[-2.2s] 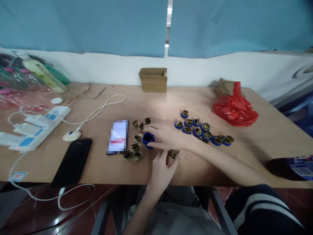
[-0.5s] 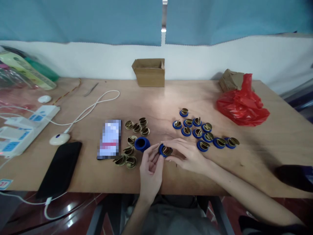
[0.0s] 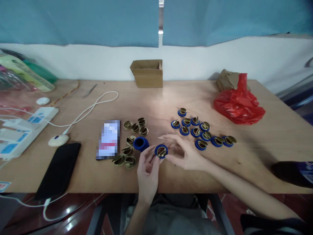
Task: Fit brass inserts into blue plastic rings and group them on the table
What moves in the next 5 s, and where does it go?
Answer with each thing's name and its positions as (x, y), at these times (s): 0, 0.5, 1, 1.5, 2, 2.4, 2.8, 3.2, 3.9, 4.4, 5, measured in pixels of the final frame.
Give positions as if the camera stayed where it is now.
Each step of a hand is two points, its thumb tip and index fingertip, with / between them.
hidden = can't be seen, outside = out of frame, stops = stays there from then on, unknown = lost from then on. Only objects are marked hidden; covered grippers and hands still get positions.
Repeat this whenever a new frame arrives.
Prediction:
blue plastic ring: (161, 151) (163, 153) (164, 154) (166, 156) (166, 152) (156, 158) (158, 157) (158, 157) (158, 157) (158, 156) (156, 159)
brass insert: (161, 151) (163, 153) (164, 155) (166, 157) (167, 155) (157, 156) (159, 157) (159, 156) (159, 156) (159, 156) (157, 158)
thin wire clip: hidden hidden hidden hidden hidden hidden hidden hidden hidden (169, 147) (167, 160)
left hand: (158, 155)/(154, 147) (159, 157)/(155, 148) (161, 159)/(155, 146) (160, 156)/(158, 149) (162, 155)/(163, 147) (163, 159)/(157, 148) (164, 160)/(158, 149) (163, 160)/(157, 149) (163, 160)/(157, 148) (161, 157)/(157, 147) (154, 161)/(159, 150)
right hand: (166, 156)/(161, 139) (167, 152)/(164, 148) (169, 155)/(166, 147) (169, 153)/(166, 149) (170, 153)/(166, 147) (175, 145)/(175, 144) (172, 153)/(177, 149) (174, 151)/(176, 149) (174, 151)/(175, 149) (170, 150)/(172, 146) (168, 163)/(169, 152)

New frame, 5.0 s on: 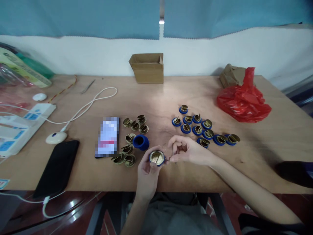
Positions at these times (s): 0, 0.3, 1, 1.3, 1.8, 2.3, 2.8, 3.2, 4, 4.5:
blue plastic ring: (156, 158) (155, 158) (155, 158) (155, 158) (156, 157) (161, 159) (162, 158) stops
brass insert: (157, 157) (155, 158) (154, 157) (154, 156) (156, 156) (162, 158) stops
thin wire clip: (168, 159) (167, 156) (166, 167) (163, 164) (166, 161) (169, 157) (168, 157) hidden hidden hidden
left hand: (154, 161)/(160, 149) (151, 163)/(156, 148) (147, 158)/(155, 148) (145, 156)/(156, 148) (151, 159)/(158, 148) (166, 162)/(161, 151) (166, 162)/(162, 150) (168, 163)/(162, 151) (158, 160)/(162, 157) (159, 162)/(163, 159)
right hand: (169, 162)/(170, 150) (170, 156)/(168, 150) (172, 169)/(165, 165) (171, 170)/(163, 169) (171, 164)/(169, 161) (171, 156)/(172, 160) (168, 160)/(170, 162) (167, 167)/(170, 162) (167, 164)/(169, 167) (170, 160)/(170, 168)

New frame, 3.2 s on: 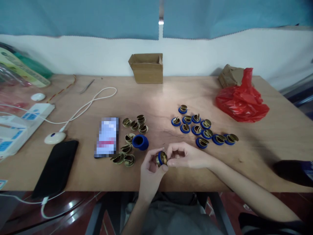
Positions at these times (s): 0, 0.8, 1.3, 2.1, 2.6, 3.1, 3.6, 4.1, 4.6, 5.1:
blue plastic ring: (161, 158) (163, 158) (163, 158) (160, 156) (162, 156) (162, 155) (162, 154) (160, 154) (160, 153) (158, 150)
brass insert: (163, 158) (163, 159) (163, 159) (160, 158) (162, 157) (163, 158) (162, 154) (161, 154) (161, 152) (159, 150)
left hand: (168, 163)/(162, 151) (158, 160)/(161, 157) (158, 162)/(162, 159) (156, 159)/(158, 152) (158, 159)/(159, 154) (160, 157)/(161, 151) (164, 158)/(160, 149) (160, 155)/(159, 147) (159, 155)/(157, 146) (155, 154)/(157, 144)
right hand: (166, 167)/(169, 162) (166, 164)/(169, 167) (169, 160)/(170, 168) (165, 160)/(168, 158) (167, 155)/(170, 155) (167, 153)/(170, 155) (183, 129)/(184, 135) (173, 142)/(175, 146) (170, 146)/(171, 150) (173, 141)/(172, 144)

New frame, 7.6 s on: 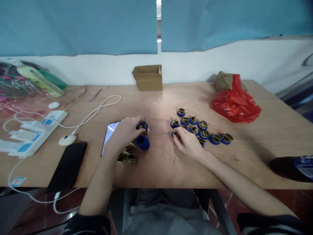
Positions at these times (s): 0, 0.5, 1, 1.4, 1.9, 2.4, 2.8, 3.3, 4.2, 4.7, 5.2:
blue plastic ring: (142, 126) (145, 130) (168, 135) (169, 139) (167, 143) (167, 145) (167, 147) (168, 148) (169, 149) (165, 142) (168, 142)
brass insert: (145, 131) (146, 131) (166, 135) (169, 140) (168, 143) (168, 147) (167, 148) (169, 150) (170, 150) (165, 142) (166, 144)
left hand: (143, 129)/(145, 124) (143, 126)/(141, 131) (165, 135)/(164, 141) (166, 144)/(168, 139) (161, 144)/(164, 139) (160, 148)/(162, 140) (160, 147)/(163, 143) (162, 149)/(165, 144) (163, 148)/(166, 144) (163, 146)/(161, 139) (159, 144)/(164, 139)
right hand: (175, 135)/(174, 135) (175, 135)/(173, 136) (171, 139)/(168, 131) (173, 144)/(165, 133) (173, 145)/(163, 137) (174, 146)/(163, 140) (172, 146)/(164, 142) (171, 145)/(167, 143) (169, 143)/(166, 141) (170, 143)/(165, 139) (170, 144)/(171, 143)

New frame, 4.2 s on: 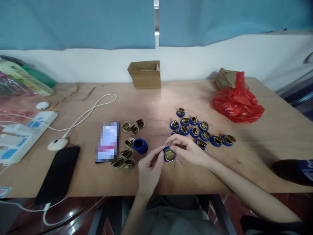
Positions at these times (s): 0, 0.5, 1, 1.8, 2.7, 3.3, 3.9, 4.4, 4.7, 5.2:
blue plastic ring: (169, 153) (165, 145) (167, 146) (161, 151) (161, 150) (163, 151) stops
brass insert: (170, 155) (165, 146) (165, 149) (162, 150) (162, 150) (164, 150) (167, 152) (167, 152) (167, 153) (164, 156)
thin wire clip: hidden hidden hidden hidden hidden (177, 150) (171, 148) (171, 155) hidden hidden
left hand: (162, 152)/(166, 148) (163, 150)/(160, 142) (158, 148)/(164, 142) (166, 155)/(160, 144) (166, 154)/(160, 145) (169, 157)/(161, 144) (169, 159)/(164, 146) (170, 160)/(165, 146) (171, 161)/(166, 147) (159, 154)/(163, 151)
right hand: (169, 147)/(166, 145) (170, 147)/(164, 143) (170, 148)/(171, 147) (184, 151)/(180, 150) (175, 150)/(181, 148) (177, 151)/(183, 152) (172, 149)/(174, 153) (169, 157)/(175, 154) (169, 158)/(175, 156) (166, 161)/(168, 162)

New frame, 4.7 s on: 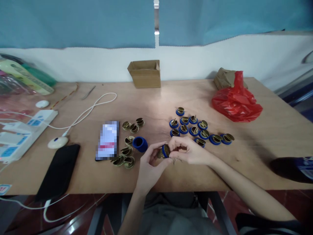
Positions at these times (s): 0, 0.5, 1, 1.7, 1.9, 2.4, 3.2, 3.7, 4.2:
blue plastic ring: (165, 151) (163, 151) (165, 153) (165, 152) (165, 152) (161, 149) (167, 147) (177, 144) (190, 138)
brass insert: (166, 151) (163, 153) (165, 155) (165, 154) (166, 154) (162, 151) (164, 149) (178, 143) hidden
left hand: (171, 159)/(165, 145) (158, 152)/(162, 149) (159, 155)/(161, 155) (161, 156)/(161, 156) (160, 155)/(161, 155) (157, 151)/(155, 150) (168, 156)/(159, 144) (169, 153)/(168, 142) (154, 159)/(158, 153)
right hand: (168, 156)/(174, 153) (165, 159)/(168, 160) (169, 158)/(166, 161) (173, 155)/(170, 163) (173, 155)/(169, 163) (166, 154)/(167, 152) (169, 147)/(169, 140) (178, 141)/(183, 146) (190, 134)/(193, 137)

